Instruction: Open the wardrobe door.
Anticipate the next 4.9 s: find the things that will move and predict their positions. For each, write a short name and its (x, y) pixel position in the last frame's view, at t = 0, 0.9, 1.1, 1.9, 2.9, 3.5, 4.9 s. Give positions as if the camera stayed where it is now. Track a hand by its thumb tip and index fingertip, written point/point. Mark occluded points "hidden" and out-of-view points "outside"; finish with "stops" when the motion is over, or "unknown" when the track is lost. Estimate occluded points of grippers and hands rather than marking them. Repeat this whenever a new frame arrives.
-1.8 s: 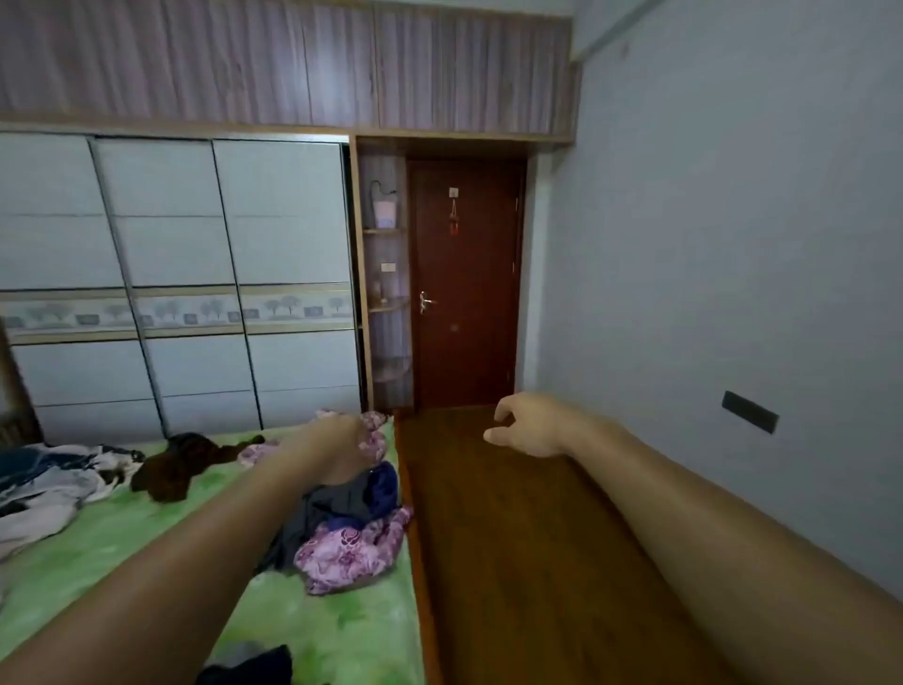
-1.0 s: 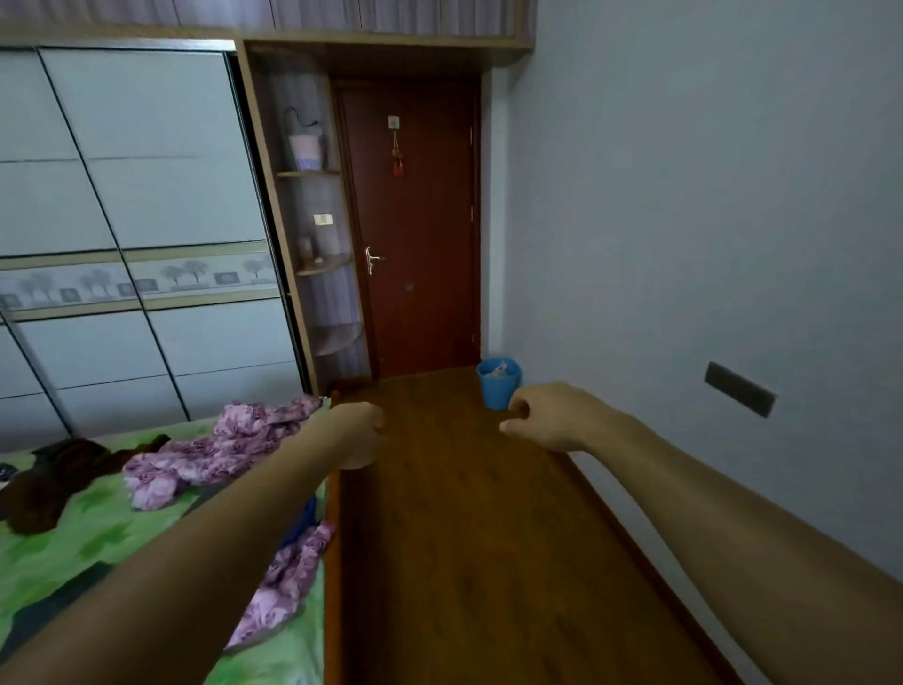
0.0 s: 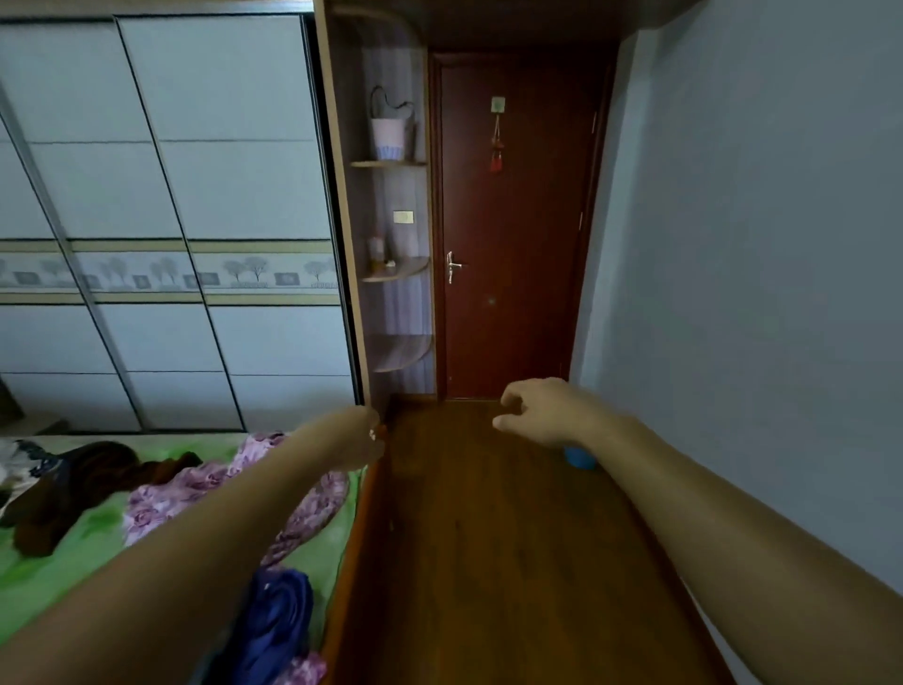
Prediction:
left hand: (380, 441)/(374, 430) (383, 313)/(374, 309) (382, 303)/(373, 300) (340, 283)/(331, 284) (266, 292)/(252, 297) (170, 296)/(156, 300) (311, 226)/(315, 222)
right hand: (491, 420)/(501, 403) (434, 303)/(436, 301) (428, 294)/(429, 293) (370, 270)/(369, 270) (282, 273)/(274, 274) (197, 282)/(192, 283) (319, 249)/(329, 246)

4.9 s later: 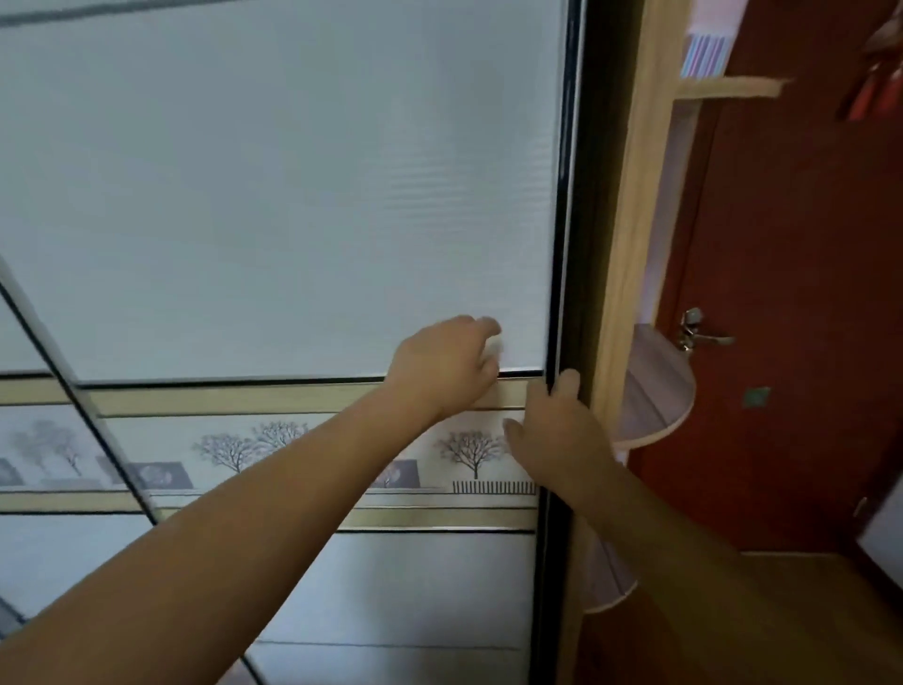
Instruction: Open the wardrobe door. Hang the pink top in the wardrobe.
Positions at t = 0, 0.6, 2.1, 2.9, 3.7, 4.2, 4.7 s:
white sliding wardrobe door: (310, 346) (266, 307) outside outside outside stops
left hand: (491, 352)/(496, 327) (523, 245)/(526, 174) (113, 183)/(65, 116) (67, 198)/(10, 125) outside unknown
right hand: (507, 420)/(533, 397) (499, 362)/(528, 314) (144, 341)/(182, 337) (101, 346)/(146, 344) outside outside unknown

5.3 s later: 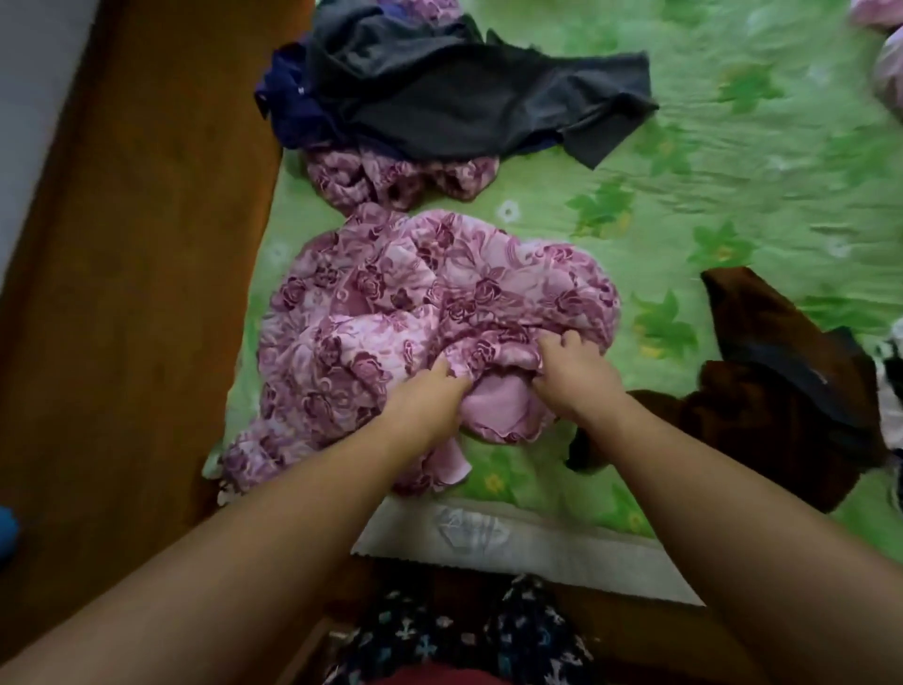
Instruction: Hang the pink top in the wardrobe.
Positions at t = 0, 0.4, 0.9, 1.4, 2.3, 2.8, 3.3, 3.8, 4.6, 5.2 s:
pink floral top: (423, 332) (425, 332) (421, 317) (352, 254) outside hidden hidden hidden hidden hidden
left hand: (450, 406)/(463, 385) (432, 403)/(430, 359) (326, 332)/(336, 302) outside unknown
right hand: (542, 376)/(545, 346) (542, 357)/(543, 325) (555, 280)/(543, 245) outside unknown

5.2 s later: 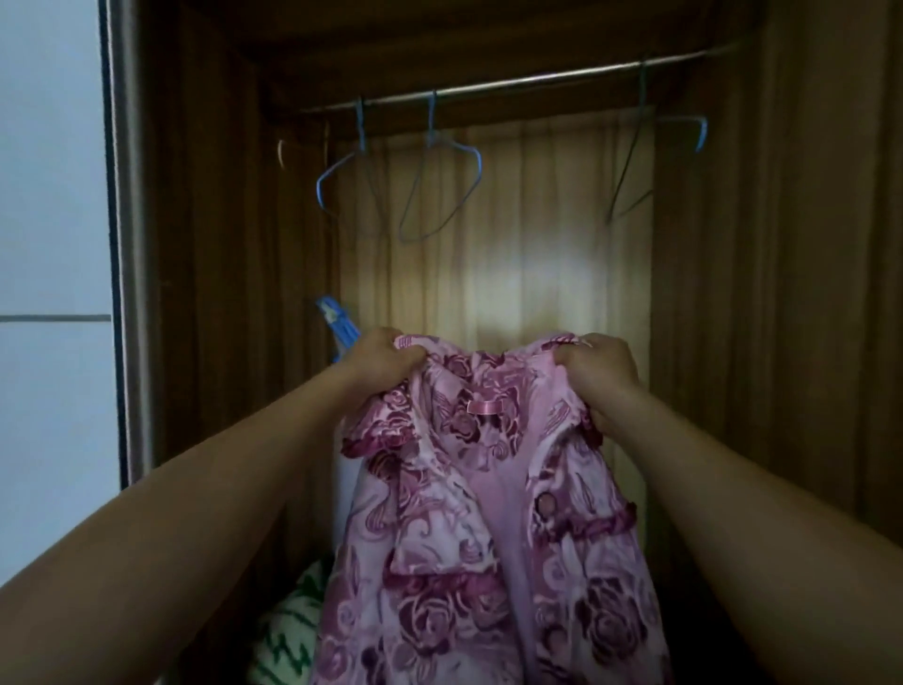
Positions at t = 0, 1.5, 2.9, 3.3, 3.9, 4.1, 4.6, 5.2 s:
pink floral top: (487, 523) (411, 544) (411, 544) (411, 544) (411, 544) (411, 544) (411, 544) (413, 617)
orange wire hanger: (308, 172) (308, 172) (325, 176) (326, 195) (342, 417) (346, 416) (360, 441) (366, 504)
left hand: (419, 350)/(418, 366) (379, 460)/(362, 438) (291, 158)/(316, 163) (281, 155)/(299, 155) (304, 298)/(325, 315) (285, 303)/(318, 317) (311, 374)/(310, 370) (372, 447)/(382, 451)
right hand: (553, 357)/(551, 361) (461, 452)/(474, 453) (407, 290)/(420, 281) (443, 335)/(454, 331) (388, 414)/(403, 435) (379, 429)/(389, 447) (425, 433)/(421, 445) (472, 528)/(479, 491)

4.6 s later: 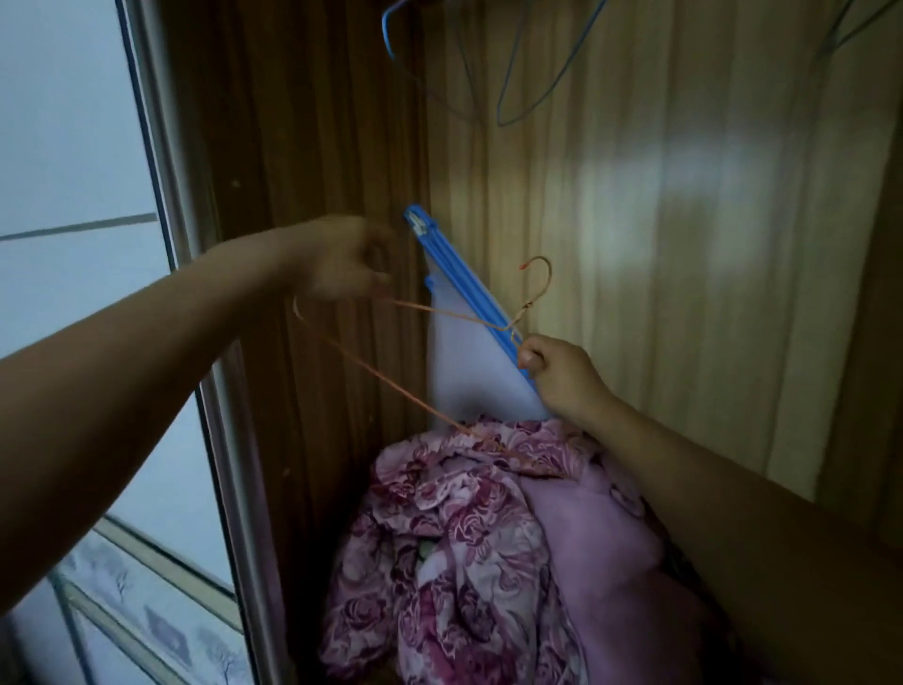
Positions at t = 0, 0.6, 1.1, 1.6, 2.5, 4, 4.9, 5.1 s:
pink floral top: (501, 565) (509, 536) (521, 493) (528, 475) (556, 499) (494, 517) (543, 506) (549, 483)
orange wire hanger: (451, 364) (459, 433) (465, 438) (497, 411) (523, 404) (526, 416) (593, 387) (607, 357)
left hand: (387, 282)/(387, 277) (464, 372)/(476, 377) (482, 367)/(482, 384) (505, 338)/(511, 351) (528, 333)/(533, 348) (514, 360)/(525, 352) (412, 369)/(419, 356) (427, 324)/(426, 325)
right hand: (527, 358)/(522, 372) (581, 470)/(590, 428) (596, 342)/(596, 332) (629, 314)/(621, 283) (703, 326)/(689, 293) (543, 403)/(550, 366) (631, 378)/(656, 336) (640, 353)/(681, 302)

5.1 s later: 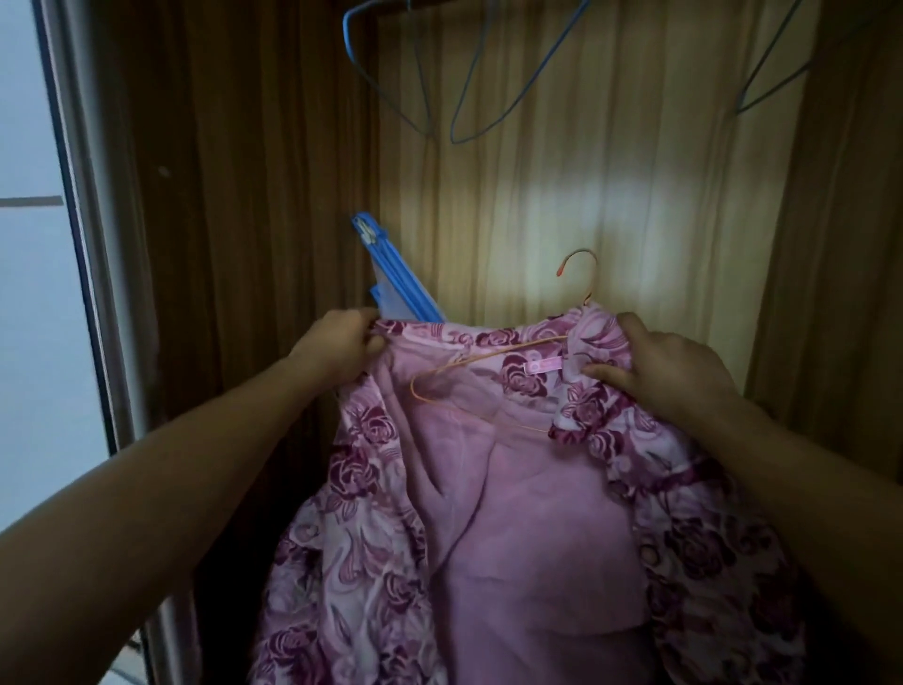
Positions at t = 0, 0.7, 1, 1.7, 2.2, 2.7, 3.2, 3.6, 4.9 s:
pink floral top: (515, 508) (498, 454) (502, 435) (408, 404) (354, 316) (341, 284) (309, 257) (308, 246) (290, 185)
orange wire hanger: (550, 374) (500, 285) (465, 287) (413, 268) (378, 181) (357, 127) (329, 108) (320, 81) (335, 21)
left hand: (377, 337)/(375, 337) (450, 352)/(433, 310) (408, 319)/(406, 274) (358, 286)/(349, 265) (308, 167)/(321, 144) (285, 107)/(309, 71) (257, 93)/(278, 65) (252, 76)/(271, 46) outside
right hand: (582, 371)/(619, 325) (537, 301)/(549, 271) (581, 265)/(584, 249) (454, 324)/(470, 293) (407, 243)/(416, 245) (406, 225)/(417, 201) (375, 201)/(392, 211) (374, 173)/(378, 174) (375, 90)/(385, 81)

